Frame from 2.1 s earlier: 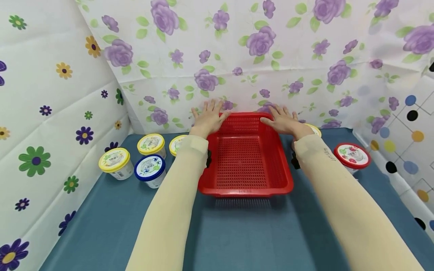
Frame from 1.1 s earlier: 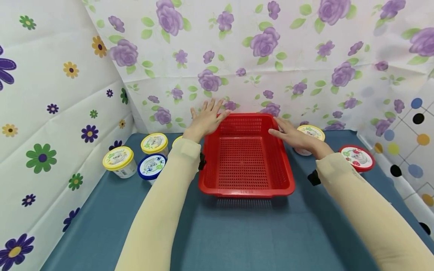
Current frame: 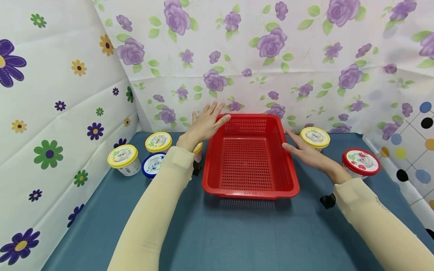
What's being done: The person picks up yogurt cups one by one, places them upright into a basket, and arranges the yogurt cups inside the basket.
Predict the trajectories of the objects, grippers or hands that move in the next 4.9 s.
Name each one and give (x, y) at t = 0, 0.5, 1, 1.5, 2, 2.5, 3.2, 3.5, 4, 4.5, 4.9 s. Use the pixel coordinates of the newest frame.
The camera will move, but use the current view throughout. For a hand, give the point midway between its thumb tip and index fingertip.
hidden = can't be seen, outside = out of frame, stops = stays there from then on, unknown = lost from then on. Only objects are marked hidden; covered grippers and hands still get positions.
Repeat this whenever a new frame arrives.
right hand: (280, 137) (282, 140) (282, 141) (282, 143) (281, 146) (282, 150) (282, 156) (282, 157) stops

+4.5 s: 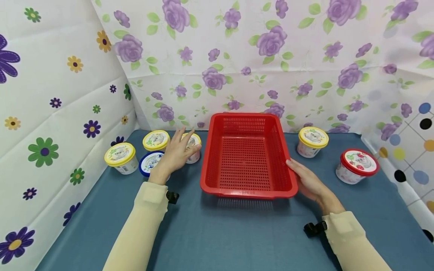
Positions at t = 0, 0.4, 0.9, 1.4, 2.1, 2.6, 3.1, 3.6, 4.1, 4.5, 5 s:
yogurt cup with yellow lid: (190, 148) (190, 148) (190, 148) (190, 148) (190, 148) (190, 146) (189, 136) (191, 127) (192, 124) (195, 120) (202, 116)
left hand: (195, 138) (196, 142) (195, 145) (195, 144) (195, 144) (195, 142) (194, 133) (196, 125) (197, 122) (200, 118) (208, 114)

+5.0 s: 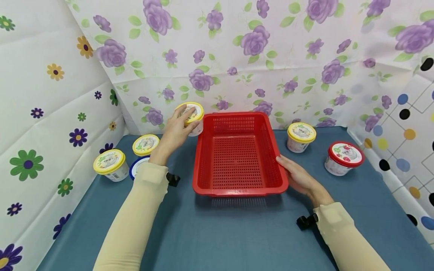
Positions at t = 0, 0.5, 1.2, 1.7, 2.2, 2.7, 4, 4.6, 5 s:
yogurt cup with yellow lid: (190, 118) (197, 116) (204, 113) (212, 111) (229, 113) (240, 117) (245, 126) (247, 129) (248, 131)
left hand: (196, 115) (202, 112) (208, 109) (216, 107) (233, 109) (243, 114) (248, 122) (250, 126) (252, 128)

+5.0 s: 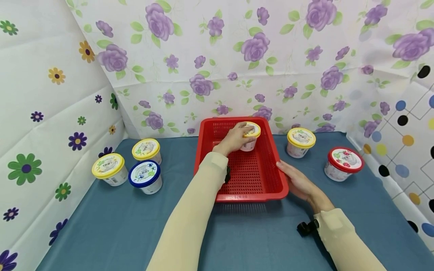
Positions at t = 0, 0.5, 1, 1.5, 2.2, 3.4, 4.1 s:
left hand: (252, 132) (251, 136) (252, 136) (252, 136) (247, 122) (208, 121) (194, 130)

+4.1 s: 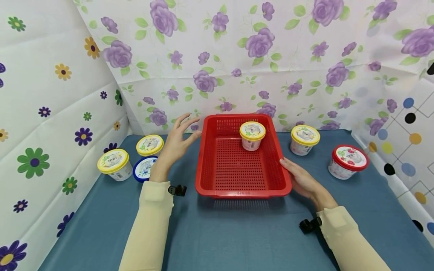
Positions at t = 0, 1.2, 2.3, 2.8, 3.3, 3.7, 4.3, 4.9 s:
left hand: (198, 126) (172, 140) (149, 160) (149, 165) (150, 170) (151, 172) (151, 172) (148, 168)

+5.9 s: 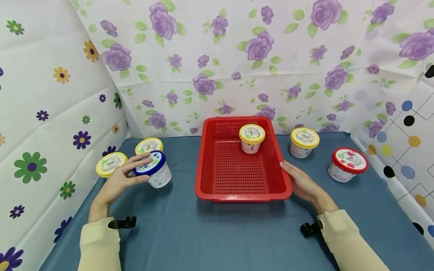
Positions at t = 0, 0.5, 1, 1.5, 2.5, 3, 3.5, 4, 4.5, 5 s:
yogurt cup with blue lid: (153, 169) (155, 167) (156, 165) (158, 165) (162, 154) (173, 139) (189, 131) (205, 118) (210, 117) (220, 115)
left hand: (149, 166) (150, 163) (151, 162) (153, 161) (158, 152) (169, 137) (185, 127) (200, 116) (208, 115) (219, 112)

